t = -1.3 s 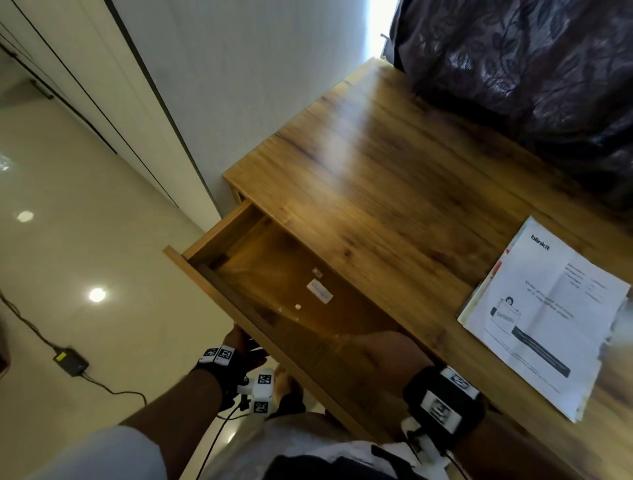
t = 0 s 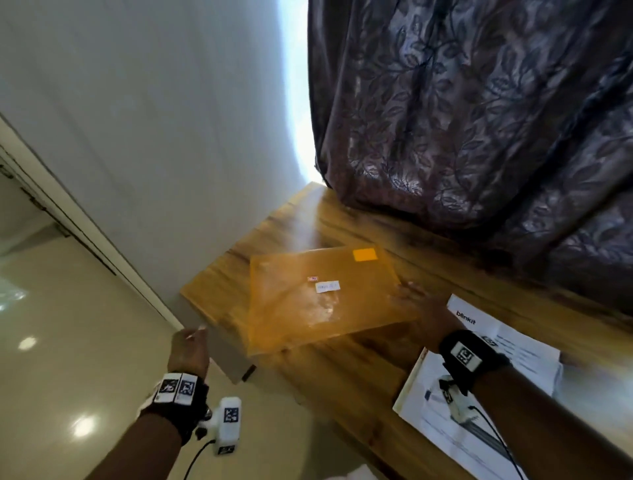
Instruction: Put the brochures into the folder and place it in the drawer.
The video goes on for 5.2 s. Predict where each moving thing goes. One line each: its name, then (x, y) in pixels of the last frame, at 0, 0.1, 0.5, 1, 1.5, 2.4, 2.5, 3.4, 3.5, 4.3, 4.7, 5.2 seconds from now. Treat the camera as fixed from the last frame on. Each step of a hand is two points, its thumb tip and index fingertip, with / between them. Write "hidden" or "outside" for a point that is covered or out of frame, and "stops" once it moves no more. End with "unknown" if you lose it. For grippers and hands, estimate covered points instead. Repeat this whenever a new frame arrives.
orange translucent plastic folder: (324, 297) (326, 288) (326, 288) (326, 288) (326, 288) (326, 288) (326, 288) (361, 294) (381, 299) (434, 308) (457, 335) (460, 330)
stack of paper brochures: (480, 391) (480, 391) (480, 391) (484, 394) (541, 372) (520, 350) (504, 349) (550, 357) (575, 356) (510, 381) (478, 352) (445, 334)
left hand: (205, 326)/(200, 335) (223, 323)/(213, 319) (394, 322)/(395, 316) (457, 350)/(444, 341) (502, 335)/(499, 324) (480, 333)/(473, 321) (448, 326)/(438, 308) (386, 312)/(382, 309) (409, 310)/(399, 315) (470, 310)/(452, 315) (501, 333)/(485, 334) (507, 339)/(495, 339)
right hand: (403, 321)/(394, 305) (417, 316)/(402, 293) (555, 391)/(554, 375) (547, 435)/(551, 432) (580, 403)/(592, 407) (545, 393)/(543, 385) (532, 387)/(531, 381) (574, 391)/(570, 394) (591, 392)/(590, 396) (541, 409)/(538, 410) (500, 365)/(498, 366) (484, 362)/(480, 364)

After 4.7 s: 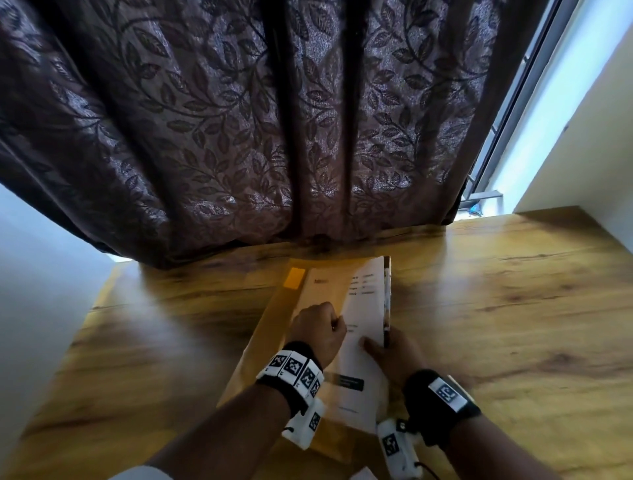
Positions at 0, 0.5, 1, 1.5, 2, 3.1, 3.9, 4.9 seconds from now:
orange translucent plastic folder: (309, 351) (305, 348) (319, 351) (315, 353) (295, 369) (222, 445) outside outside
stack of paper brochures: (341, 341) (310, 345) (317, 346) (314, 350) (302, 354) (240, 422) outside outside
left hand: (344, 316)/(334, 326) (348, 321)/(340, 328) (354, 329)/(345, 335) (264, 409)/(263, 403) outside outside outside outside
right hand: (361, 340)/(362, 340) (350, 346)/(348, 351) (375, 323)/(373, 335) (358, 362)/(358, 366) (339, 357)/(347, 369) (280, 451)/(281, 420) (249, 449)/(237, 452) outside

